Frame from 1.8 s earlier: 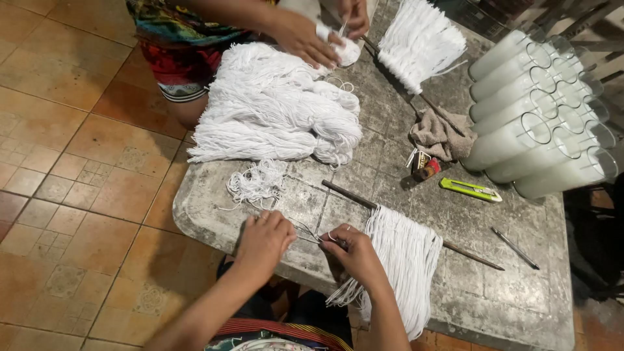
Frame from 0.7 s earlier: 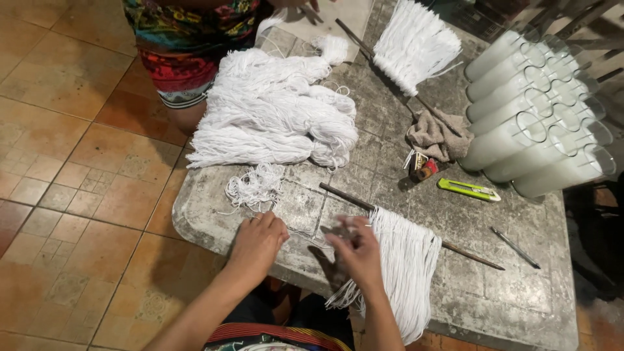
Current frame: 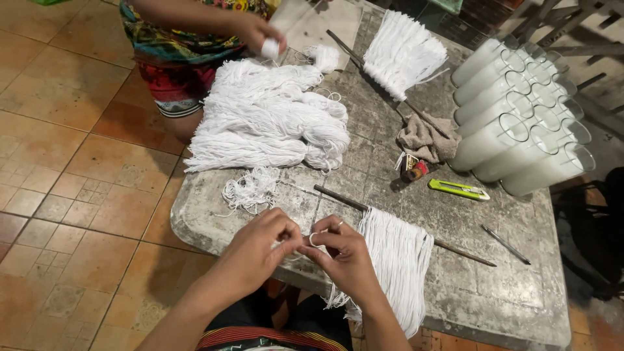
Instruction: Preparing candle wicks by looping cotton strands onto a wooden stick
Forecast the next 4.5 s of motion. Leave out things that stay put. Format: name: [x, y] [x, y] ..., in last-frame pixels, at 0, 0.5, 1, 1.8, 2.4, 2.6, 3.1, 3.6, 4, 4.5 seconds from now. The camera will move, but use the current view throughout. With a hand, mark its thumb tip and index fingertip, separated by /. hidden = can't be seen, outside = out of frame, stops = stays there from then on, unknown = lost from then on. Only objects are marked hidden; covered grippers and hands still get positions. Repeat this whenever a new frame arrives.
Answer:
white cotton wick strands: [310, 241] [342, 219] [322, 217] [306, 230] [298, 232] [296, 230] [305, 249] [323, 246] [315, 247] [314, 246]
left hand: [303, 241]/[296, 246] [268, 236]/[276, 248] [258, 226]/[256, 214] [294, 241]/[298, 222] [287, 243]/[290, 232] [285, 247]/[285, 244] [303, 249]/[307, 237] [321, 291]/[310, 298] [310, 235]/[304, 235] [310, 241]/[309, 232]
right hand: [301, 251]/[303, 248] [371, 210]/[370, 214] [376, 213]/[377, 215] [314, 230]/[305, 216] [297, 237]/[296, 227] [296, 232]/[297, 228] [315, 252]/[316, 250] [324, 236]/[326, 233] [318, 242]/[321, 243] [318, 236]/[316, 242]

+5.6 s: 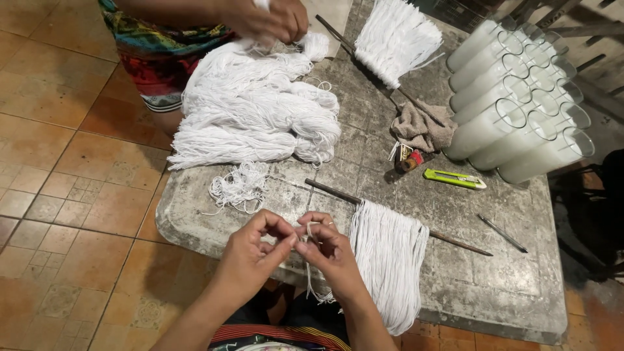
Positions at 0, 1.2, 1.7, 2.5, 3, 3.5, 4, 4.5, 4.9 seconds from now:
white cotton wick strands: [307, 236] [306, 233] [304, 234] [280, 222] [337, 261] [308, 242] [282, 225] [290, 250] [291, 237]
left hand: [295, 243]/[289, 239] [292, 250]/[301, 258] [265, 254]/[265, 264] [215, 204]/[224, 197] [252, 215]/[260, 207] [247, 204]/[251, 193] [223, 228]/[237, 200] [223, 239]/[220, 234] [262, 237]/[262, 227]
right hand: [297, 243]/[294, 236] [337, 212]/[297, 208] [358, 201]/[356, 205] [232, 215]/[240, 214] [366, 269]/[375, 266] unknown

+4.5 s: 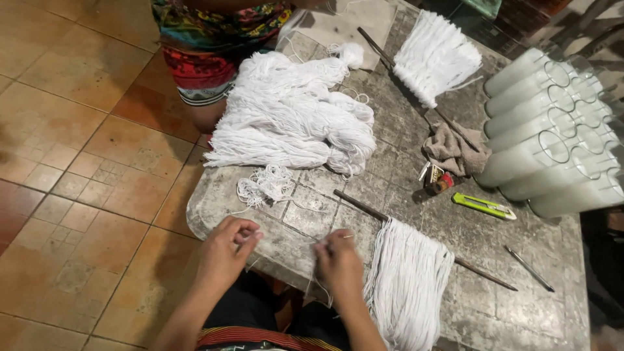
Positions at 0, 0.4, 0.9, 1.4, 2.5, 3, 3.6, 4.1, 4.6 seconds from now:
white cotton wick strands: [322, 255] [324, 243] [312, 243] [312, 242] [342, 268] [352, 264] [368, 242] [355, 254] [348, 251]
left hand: [259, 237]/[257, 232] [296, 239]/[296, 229] [280, 251]/[273, 249] [279, 266]/[274, 251] [334, 276]/[336, 269] [340, 266]/[351, 254] [311, 259]/[316, 277] [302, 247]/[308, 241] [333, 271]/[338, 269]
right hand: [313, 247]/[319, 247] [324, 250]/[330, 244] [307, 248]/[314, 245] [309, 246]/[315, 242] [325, 277]/[327, 270] [334, 270]/[329, 259] [397, 232]/[395, 252] [390, 256]/[383, 247] [344, 252]/[344, 243]

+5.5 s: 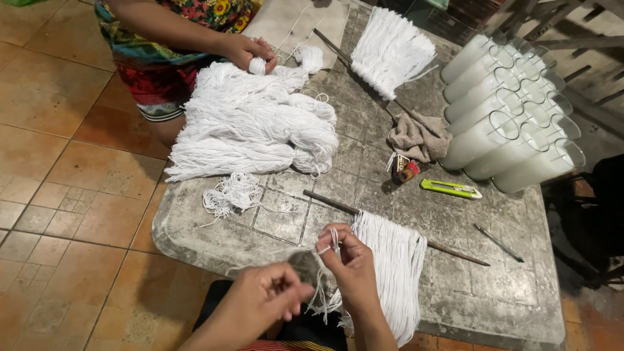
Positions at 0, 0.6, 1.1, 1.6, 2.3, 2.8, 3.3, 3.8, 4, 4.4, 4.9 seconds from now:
white cotton wick strands: [327, 251] [317, 253] [303, 260] [304, 256] [299, 257] [305, 253] [312, 259] [305, 252] [304, 249] [317, 243] [305, 243]
left hand: [308, 293]/[300, 302] [307, 264]/[302, 251] [292, 256]/[297, 250] [295, 257]/[292, 255] [283, 245]/[275, 241] [276, 245]/[270, 230] [292, 264]/[293, 257] [301, 248]/[305, 236] [290, 237]/[302, 222] [310, 264]/[309, 256] [296, 257]/[297, 260]
right hand: [317, 245]/[319, 243] [300, 258]/[305, 252] [303, 263]/[306, 262] [304, 252]/[305, 258] [300, 261]/[300, 261] [304, 257]/[302, 250] [316, 250]/[302, 240] [297, 262]/[299, 265] [323, 237]/[306, 237] [343, 233]/[306, 210] [312, 238]/[302, 216]

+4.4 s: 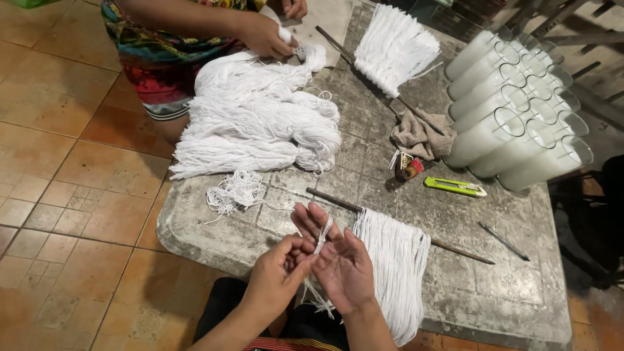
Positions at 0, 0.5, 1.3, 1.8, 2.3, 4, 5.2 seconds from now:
white cotton wick strands: [321, 240] [309, 240] [302, 253] [304, 256] [298, 257] hidden [297, 251]
small tangle of white string: [235, 192] [235, 192] [235, 192] [235, 192] [235, 192] [224, 184] [223, 191]
left hand: [314, 261]/[313, 253] [300, 254]/[301, 257] [281, 251]/[281, 240] [282, 258]/[285, 251] [206, 230]/[207, 222] [245, 204]/[248, 200] [283, 253]/[284, 250]
right hand: [346, 230]/[310, 207] [315, 235]/[305, 214] [292, 270]/[299, 222] [296, 273]/[302, 227] [317, 218]/[305, 228] [455, 323]/[456, 302] [287, 258]/[292, 258]

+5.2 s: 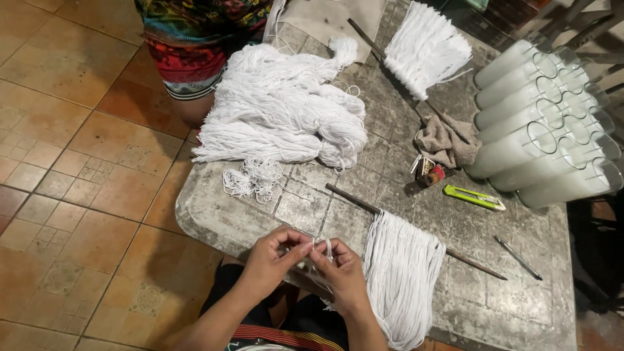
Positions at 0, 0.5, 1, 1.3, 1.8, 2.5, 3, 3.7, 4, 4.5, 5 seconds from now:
white cotton wick strands: [322, 248] [326, 248] [323, 249] [345, 237] [337, 231] [324, 261] [334, 250] [332, 247] [329, 246] stops
left hand: [309, 249]/[309, 246] [312, 248]/[313, 246] [299, 235]/[310, 223] [305, 250]/[312, 267] [297, 240]/[299, 237] [317, 254]/[320, 248] [340, 310]/[330, 318] [323, 256]/[331, 243] [322, 254]/[322, 249] [306, 239]/[306, 238] [314, 244]/[316, 243]
right hand: [311, 254]/[316, 254] [314, 256]/[321, 252] [312, 256]/[320, 252] [375, 224]/[379, 230] [341, 240]/[350, 229] [327, 260]/[330, 258] [333, 243]/[336, 243] [329, 249]/[327, 247] [328, 243]/[328, 253] [326, 250]/[328, 254] [324, 252]/[320, 241]

